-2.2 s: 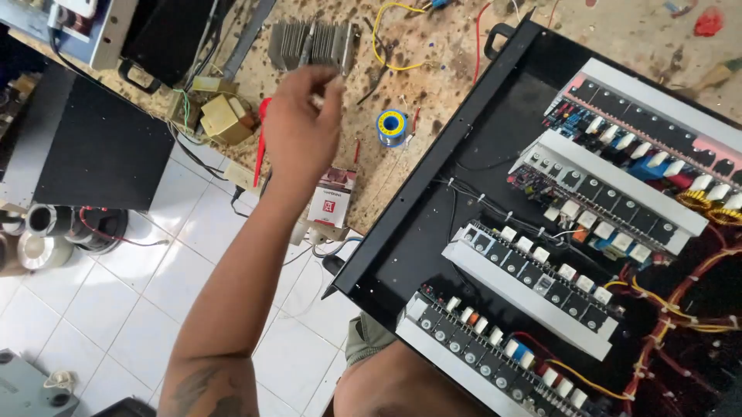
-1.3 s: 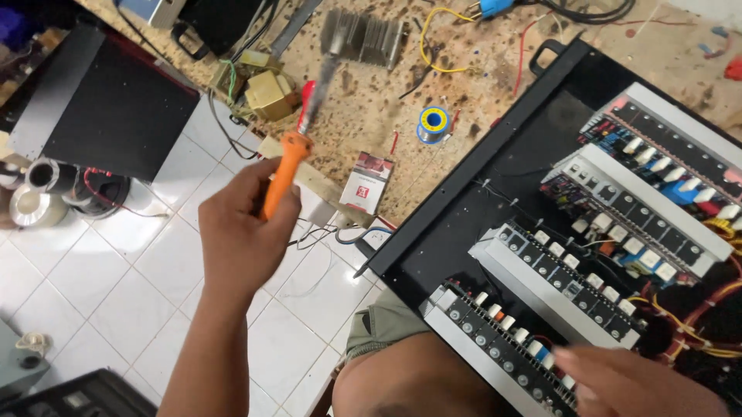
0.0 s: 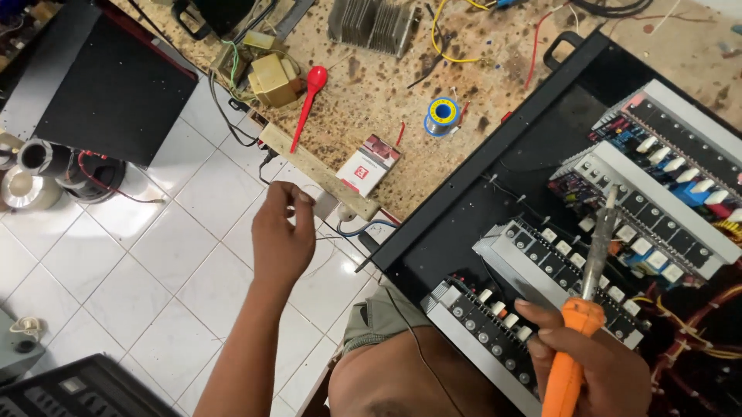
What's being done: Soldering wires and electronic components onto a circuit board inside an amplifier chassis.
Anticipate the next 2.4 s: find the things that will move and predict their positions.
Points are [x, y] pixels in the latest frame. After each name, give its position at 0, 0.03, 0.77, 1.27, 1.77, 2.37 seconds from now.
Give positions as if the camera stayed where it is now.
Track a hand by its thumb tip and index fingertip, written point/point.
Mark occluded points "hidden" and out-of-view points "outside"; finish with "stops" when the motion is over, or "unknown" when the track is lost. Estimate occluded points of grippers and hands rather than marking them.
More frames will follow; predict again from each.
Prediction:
orange-handled soldering iron: [583, 313] [583, 313] [476, 245] [671, 383] [739, 364] outside
thin length of solder wire: hidden hidden [422, 233] [423, 231] [457, 278] [611, 324]
left hand: [305, 198]/[303, 202] [302, 196]/[302, 202] [383, 222]/[375, 206] [351, 152]/[334, 146] [316, 128]/[313, 121] [684, 277]/[688, 235]
right hand: [539, 339]/[549, 321] [539, 339]/[549, 321] [413, 286]/[448, 284] outside outside [703, 360]/[685, 340]

